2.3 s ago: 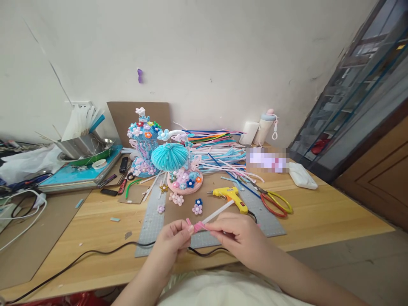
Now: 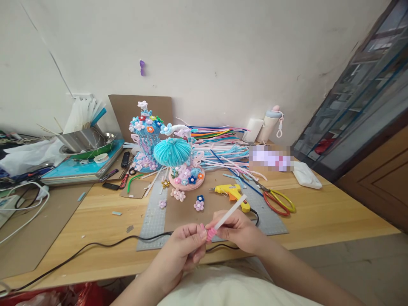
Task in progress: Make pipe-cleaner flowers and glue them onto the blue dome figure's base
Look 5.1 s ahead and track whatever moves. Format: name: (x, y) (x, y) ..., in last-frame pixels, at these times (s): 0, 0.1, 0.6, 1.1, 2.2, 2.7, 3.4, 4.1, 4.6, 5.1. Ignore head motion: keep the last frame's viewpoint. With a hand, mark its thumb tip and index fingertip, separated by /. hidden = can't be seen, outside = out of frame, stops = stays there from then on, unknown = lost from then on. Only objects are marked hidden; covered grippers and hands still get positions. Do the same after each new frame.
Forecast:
pink pipe cleaner: (211, 233) (211, 236) (208, 237) (204, 229) (206, 218) (209, 219) (206, 221) (210, 220) (219, 220) (248, 227)
translucent white glue stick: (218, 225) (219, 228) (213, 226) (201, 227) (202, 226) (210, 213) (204, 219) (211, 209) (227, 210) (168, 220)
left hand: (209, 231)/(204, 243) (210, 233)/(205, 245) (206, 236)/(206, 254) (207, 218)/(203, 225) (205, 209)/(203, 218) (207, 220)/(210, 223) (208, 213)/(206, 219) (209, 218)/(210, 221) (213, 225)/(207, 228) (152, 236)/(148, 239)
right hand: (213, 231)/(204, 232) (213, 234)/(202, 233) (212, 240)/(209, 256) (204, 226)/(206, 244) (208, 221)/(207, 227) (208, 216)/(213, 223) (210, 220)/(213, 231) (210, 217)/(217, 229) (209, 224)/(211, 221) (239, 197)/(240, 200)

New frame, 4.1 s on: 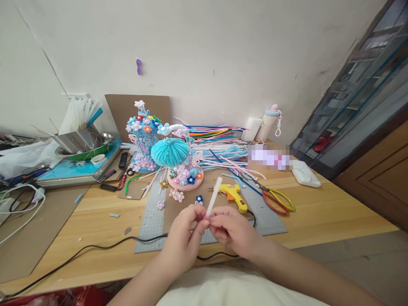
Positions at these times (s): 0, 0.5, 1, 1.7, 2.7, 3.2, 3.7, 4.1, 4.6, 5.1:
pink pipe cleaner: (208, 221) (218, 222) (247, 227) (214, 222) (206, 196) (206, 199) (199, 202) (200, 206) stops
translucent white glue stick: (209, 211) (226, 211) (166, 221) (114, 221) stops
left hand: (207, 220)/(208, 222) (211, 226)/(205, 230) (150, 239)/(145, 242) (194, 223)/(202, 207) (189, 189)/(189, 196) (191, 193)/(193, 192) (196, 202)/(192, 198) (201, 207)/(200, 207) (198, 205)/(197, 202) (198, 204)/(197, 202)
right hand: (209, 218)/(215, 230) (207, 226)/(209, 222) (238, 198)/(239, 200) (212, 220)/(200, 215) (214, 204)/(212, 195) (221, 187)/(215, 185) (208, 202)/(207, 207) (206, 206)/(202, 206) (211, 201)/(204, 203) (207, 199)/(204, 195)

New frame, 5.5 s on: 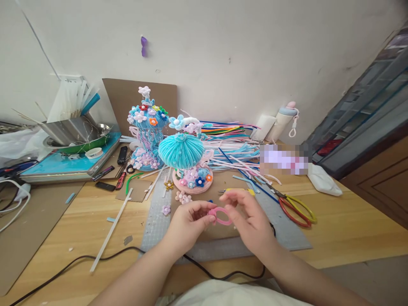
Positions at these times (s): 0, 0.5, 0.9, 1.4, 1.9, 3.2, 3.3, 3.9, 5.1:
pink pipe cleaner: (219, 216) (207, 208) (225, 212) (221, 219) (226, 222) (241, 249) (225, 236) (220, 233) (223, 227)
left hand: (219, 217)/(219, 209) (220, 219)/(214, 220) (218, 216)/(211, 216) (224, 225)/(217, 222) (217, 229)/(217, 228) (215, 237)/(225, 237) (214, 236)/(224, 238) (212, 234)/(220, 235) (224, 232)/(224, 225)
right hand: (229, 204)/(225, 196) (215, 220)/(216, 232) (247, 203)/(254, 215) (231, 215)/(227, 223) (235, 213)/(232, 217) (233, 209)/(223, 240) (225, 225)/(222, 239) (218, 237)/(224, 239) (220, 222)/(228, 234)

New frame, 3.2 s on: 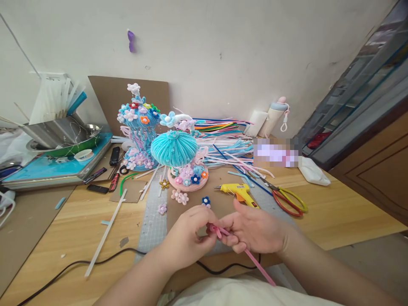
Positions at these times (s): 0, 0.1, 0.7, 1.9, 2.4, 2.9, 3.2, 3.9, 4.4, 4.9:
pink pipe cleaner: (236, 243) (220, 231) (215, 229) (218, 223) (219, 224) (220, 230) (222, 230) (223, 236) (220, 232) (216, 228)
left hand: (211, 233)/(220, 233) (210, 232)/(220, 233) (208, 231)/(216, 231) (220, 227)/(219, 221) (216, 223)/(217, 226) (219, 225)/(218, 236) (219, 226)/(216, 238) (222, 232)/(221, 240) (220, 230)/(216, 239) (223, 231)/(218, 232)
right hand: (228, 204)/(219, 236) (220, 220)/(218, 235) (214, 232)/(220, 235) (215, 218)/(223, 229) (218, 223)/(223, 231) (221, 230)/(227, 239) (219, 233)/(221, 235) (222, 231)/(226, 238) (222, 232)/(226, 237) (218, 228)/(225, 233)

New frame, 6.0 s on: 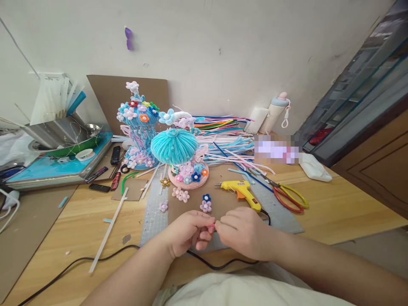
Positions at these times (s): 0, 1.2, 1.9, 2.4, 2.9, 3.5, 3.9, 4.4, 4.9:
pink pipe cleaner: (212, 228) (215, 223) (220, 225) (254, 241) (247, 191) (246, 193) (242, 191) (257, 187) (244, 210)
red and yellow scissors: (286, 195) (286, 195) (286, 195) (276, 180) (286, 194) (303, 188) (310, 198) (293, 244) (283, 241)
left hand: (217, 220)/(211, 232) (220, 220)/(212, 232) (223, 222)/(217, 229) (229, 234)/(225, 236) (241, 204)/(235, 209) (237, 207)/(233, 212) (235, 204)/(231, 210) (250, 201)/(244, 211) (252, 210)/(243, 218)
right hand: (222, 233)/(223, 240) (219, 226)/(225, 229) (224, 226)/(226, 228) (269, 182)/(267, 180) (289, 200)/(289, 200) (306, 174)/(291, 188) (308, 184)/(294, 205) (270, 254)/(283, 253) (263, 242)/(267, 254)

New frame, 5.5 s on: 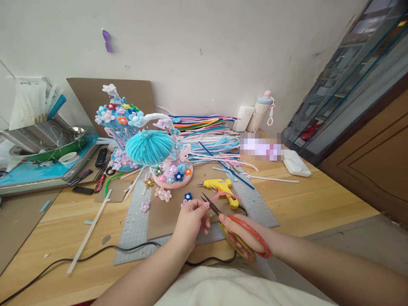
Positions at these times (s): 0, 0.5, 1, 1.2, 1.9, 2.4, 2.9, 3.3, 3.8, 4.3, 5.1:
pink pipe cleaner: (208, 206) (206, 192) (205, 180) (204, 175) (178, 196) (178, 194) (178, 198) (176, 198) (178, 198) (178, 199) (177, 206)
red and yellow scissors: (236, 229) (235, 189) (237, 171) (242, 175) (229, 176) stops
left hand: (213, 202)/(208, 210) (217, 169)/(215, 173) (215, 160)/(213, 161) (208, 174)/(207, 176) (179, 198)/(177, 200) (181, 196)/(177, 198) (178, 197)/(177, 198) (174, 194)/(174, 196) (178, 200)/(176, 197) (177, 200)/(178, 198) (177, 209)/(177, 207)
right hand: (216, 213)/(231, 241) (220, 177)/(232, 197) (221, 165)/(233, 177) (234, 175)/(241, 175) (176, 193)/(176, 193) (178, 196)/(180, 195) (178, 199)/(180, 197) (178, 198)/(180, 199) (181, 197)/(182, 200) (180, 202)/(180, 199) (178, 213)/(180, 206)

